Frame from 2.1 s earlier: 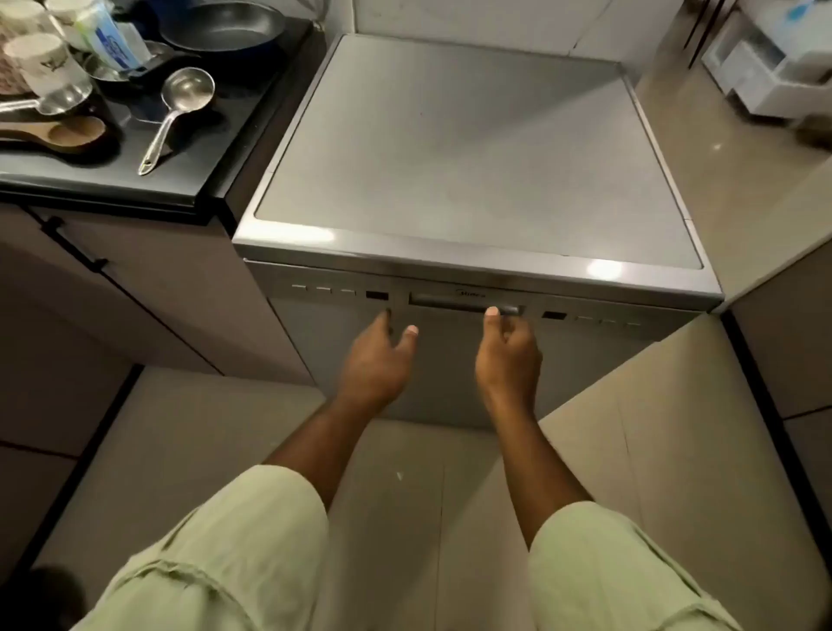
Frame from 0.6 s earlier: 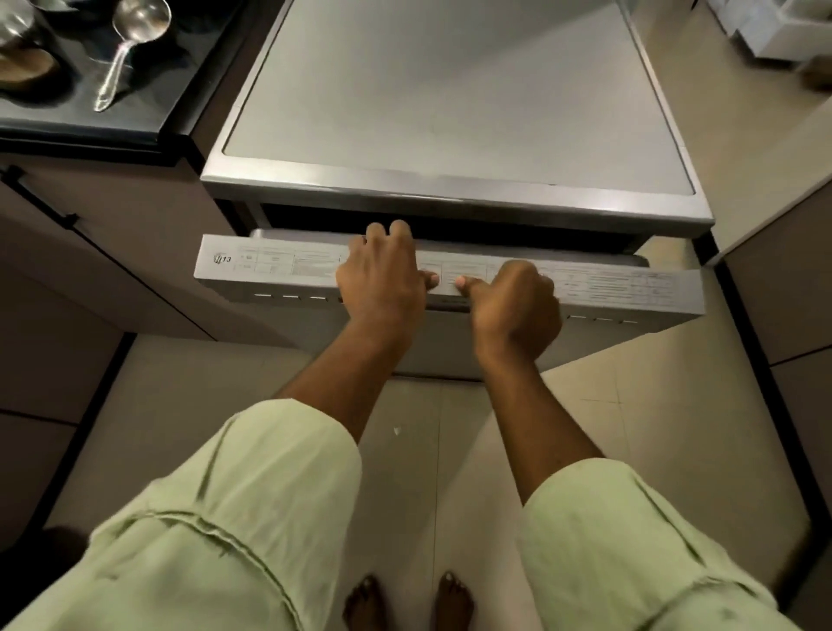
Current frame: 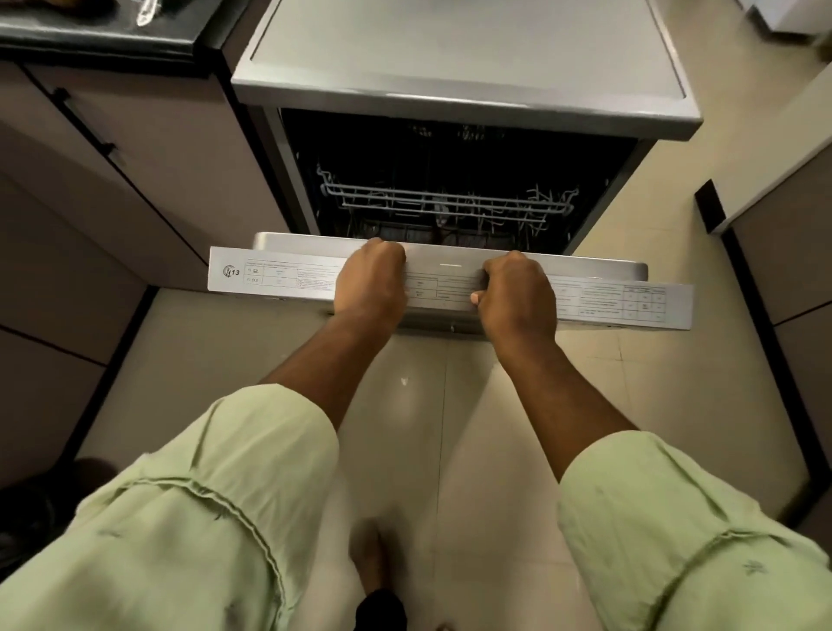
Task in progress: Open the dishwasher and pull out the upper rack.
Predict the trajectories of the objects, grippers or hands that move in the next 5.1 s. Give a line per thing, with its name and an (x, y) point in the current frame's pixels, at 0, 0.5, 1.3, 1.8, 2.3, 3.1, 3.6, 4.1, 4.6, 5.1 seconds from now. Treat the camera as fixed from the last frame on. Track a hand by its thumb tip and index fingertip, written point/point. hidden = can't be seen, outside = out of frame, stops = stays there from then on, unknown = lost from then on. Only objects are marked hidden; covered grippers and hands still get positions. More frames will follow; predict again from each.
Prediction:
silver dishwasher door: (446, 284) (434, 371) (423, 420) (420, 421) (421, 424) (426, 414) stops
left hand: (398, 281)/(398, 263) (377, 404)/(379, 389) (371, 561)/(377, 536) (386, 581)/(377, 549) (386, 579)/(379, 545) (361, 546)/(362, 497) (342, 473)/(339, 421) (385, 364)/(388, 308) (402, 286)/(407, 239) (398, 224)/(397, 182)
right hand: (479, 289)/(488, 273) (470, 410)/(475, 394) (441, 568)/(442, 546) (433, 583)/(433, 560) (422, 593)/(431, 553) (390, 545)/(420, 502) (381, 471)/(422, 422) (452, 350)/(488, 309) (469, 269)/(504, 233) (472, 225)/(500, 189)

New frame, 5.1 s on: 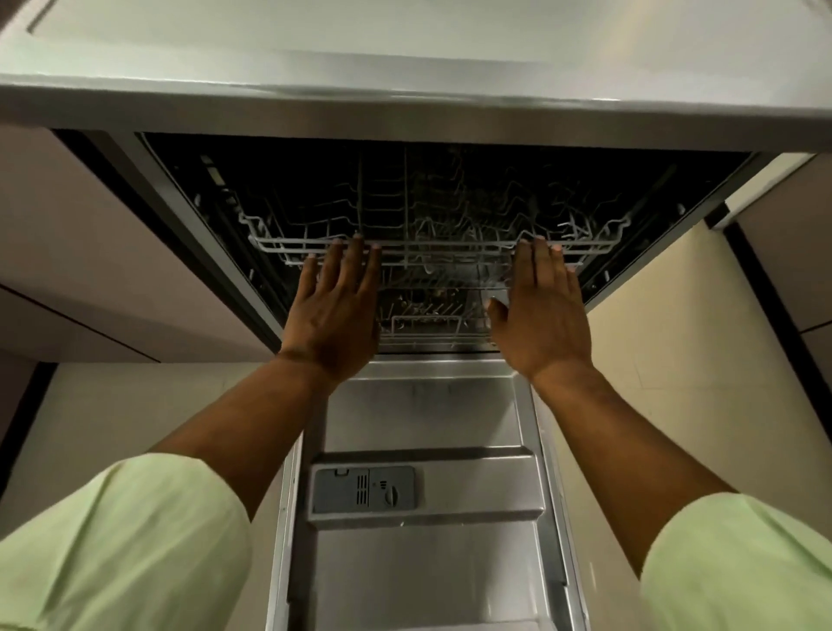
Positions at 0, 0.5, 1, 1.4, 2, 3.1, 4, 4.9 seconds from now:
grey wire upper rack: (435, 208) (435, 206) (432, 220) (439, 267) (437, 337) (441, 412) (464, 388) (464, 388)
left hand: (377, 300)/(369, 234) (377, 287)/(370, 228) (379, 337)/(373, 273) (382, 426)/(372, 352) (352, 550)/(361, 470) outside outside unknown
right hand: (493, 292)/(532, 234) (506, 287)/(507, 245) (515, 340)/(511, 288) (535, 419)/(527, 354) (551, 552)/(544, 482) outside outside unknown

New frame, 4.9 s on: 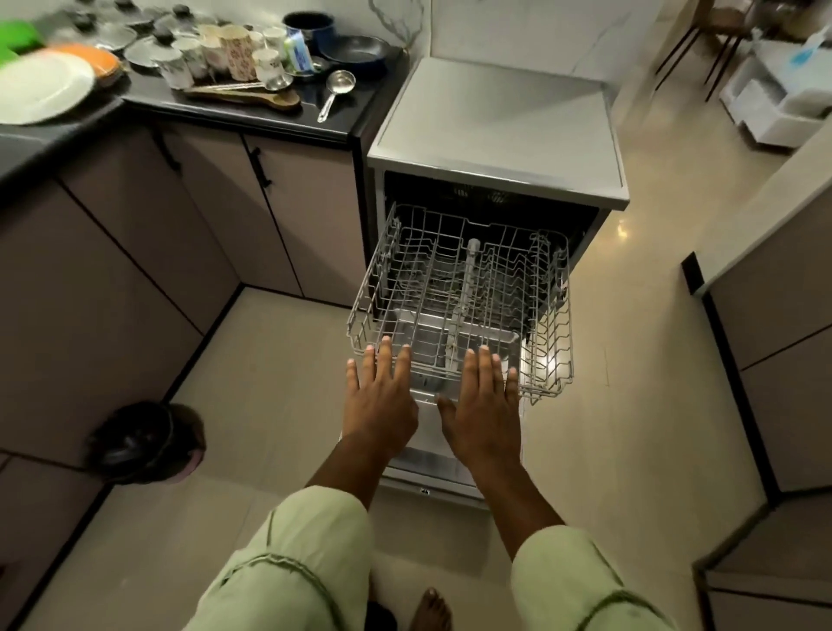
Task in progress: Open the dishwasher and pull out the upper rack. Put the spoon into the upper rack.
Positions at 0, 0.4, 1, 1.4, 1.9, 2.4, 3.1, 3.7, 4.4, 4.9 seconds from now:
short steel serving spoon: (335, 92) (335, 92) (335, 92) (335, 92) (335, 92) (335, 92) (335, 92) (336, 91) (339, 97) (326, 108)
left hand: (409, 388)/(402, 337) (327, 361)/(324, 304) (201, 296)/(203, 243) (164, 243)/(162, 197) (185, 177)/(176, 132) (222, 127)/(222, 92) (286, 102)/(292, 80) (310, 122)/(320, 105) (311, 118)/(324, 101) (294, 137)/(311, 134)
right hand: (436, 392)/(472, 352) (403, 352)/(446, 310) (250, 287)/(296, 246) (207, 226)/(248, 190) (220, 160)/(253, 129) (250, 115)/(279, 90) (306, 82)/(333, 67) (326, 93)/(329, 100) (332, 102)/(330, 99) (309, 116)/(313, 113)

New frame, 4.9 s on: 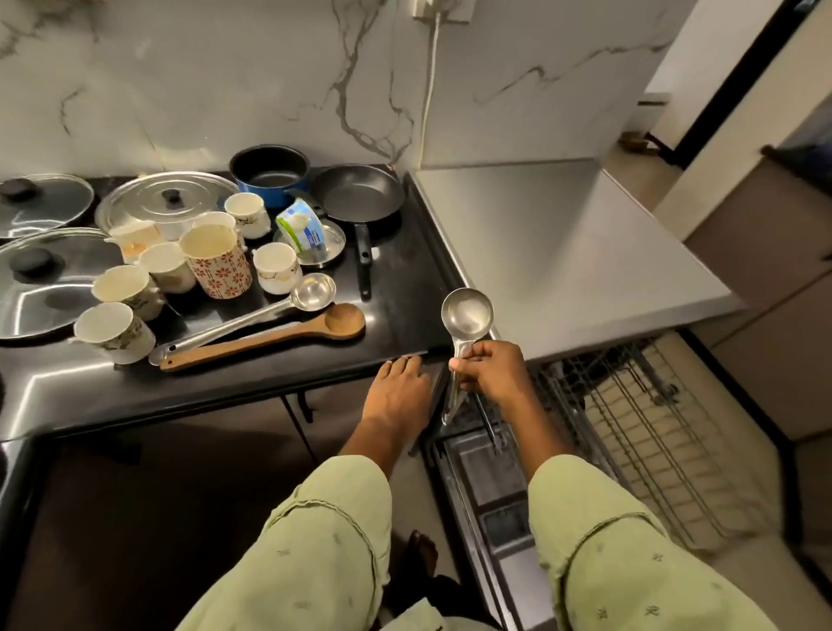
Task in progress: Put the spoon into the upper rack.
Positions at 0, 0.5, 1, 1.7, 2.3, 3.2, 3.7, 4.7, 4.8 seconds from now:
short steel serving spoon: (463, 341) (565, 453) (770, 629) outside (807, 513) (746, 510) (729, 507) stops
left hand: (422, 394)/(428, 370) (506, 498)/(512, 452) outside/(703, 630) outside/(786, 600) (748, 629)/(718, 568) (759, 616)/(713, 558) (757, 615)/(711, 558) (750, 615)/(715, 558) (748, 619)/(713, 561)
right hand: (450, 366)/(461, 363) (554, 484)/(563, 480) outside outside (808, 525)/(814, 514) (771, 519)/(764, 518) (756, 521)/(754, 518) (757, 581)/(745, 542) (757, 591)/(743, 547)

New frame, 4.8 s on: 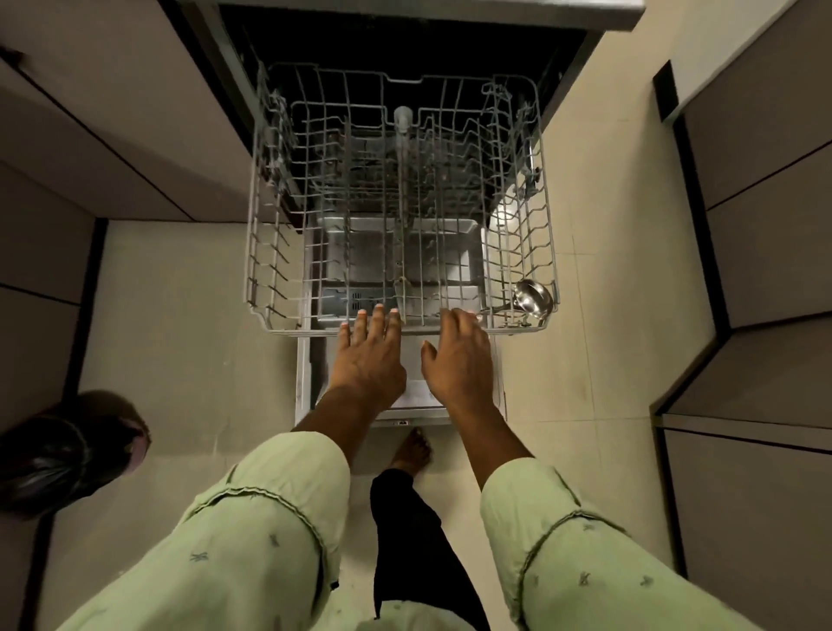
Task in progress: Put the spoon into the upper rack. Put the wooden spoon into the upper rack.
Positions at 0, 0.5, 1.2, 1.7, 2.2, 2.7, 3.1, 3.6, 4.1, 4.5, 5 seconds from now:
left hand: (394, 357)/(391, 302) (209, 326)/(186, 248) outside outside outside outside outside outside outside outside outside
right hand: (424, 340)/(445, 305) (223, 289)/(252, 228) outside outside outside outside outside outside outside outside outside

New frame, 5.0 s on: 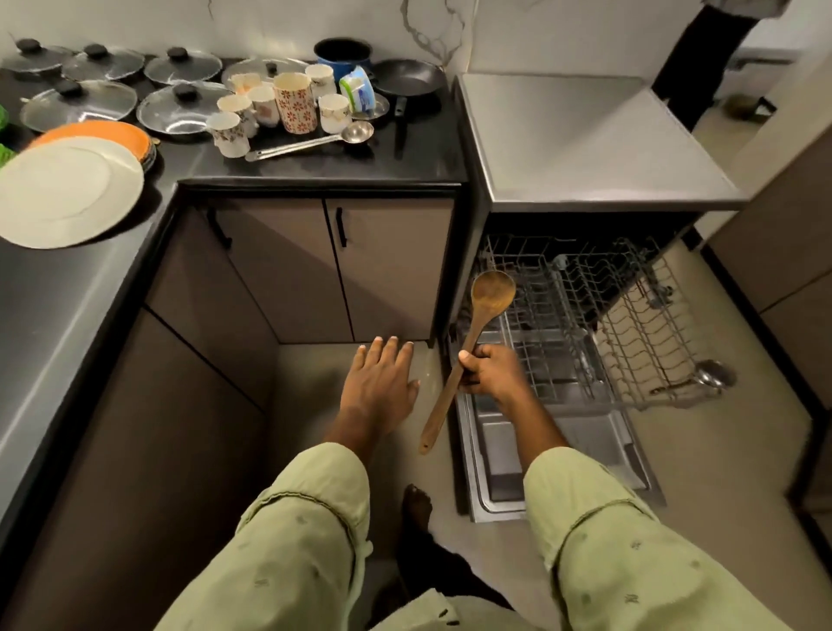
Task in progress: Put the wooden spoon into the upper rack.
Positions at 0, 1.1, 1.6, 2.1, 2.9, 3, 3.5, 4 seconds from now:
wooden spoon: (468, 354) (750, 430) (782, 351) (775, 311) (695, 319) (690, 322) (670, 326) (668, 326)
left hand: (420, 376)/(409, 335) (695, 455)/(674, 414) (664, 418)/(651, 383) (643, 423)/(628, 391) (655, 430)/(626, 392) stops
right hand: (462, 357)/(458, 362) (754, 437)/(748, 436) (773, 360)/(773, 354) (756, 310)/(758, 308) (689, 317)/(686, 320) (684, 320)/(681, 322) (681, 327)/(680, 327) (676, 347)/(685, 327)

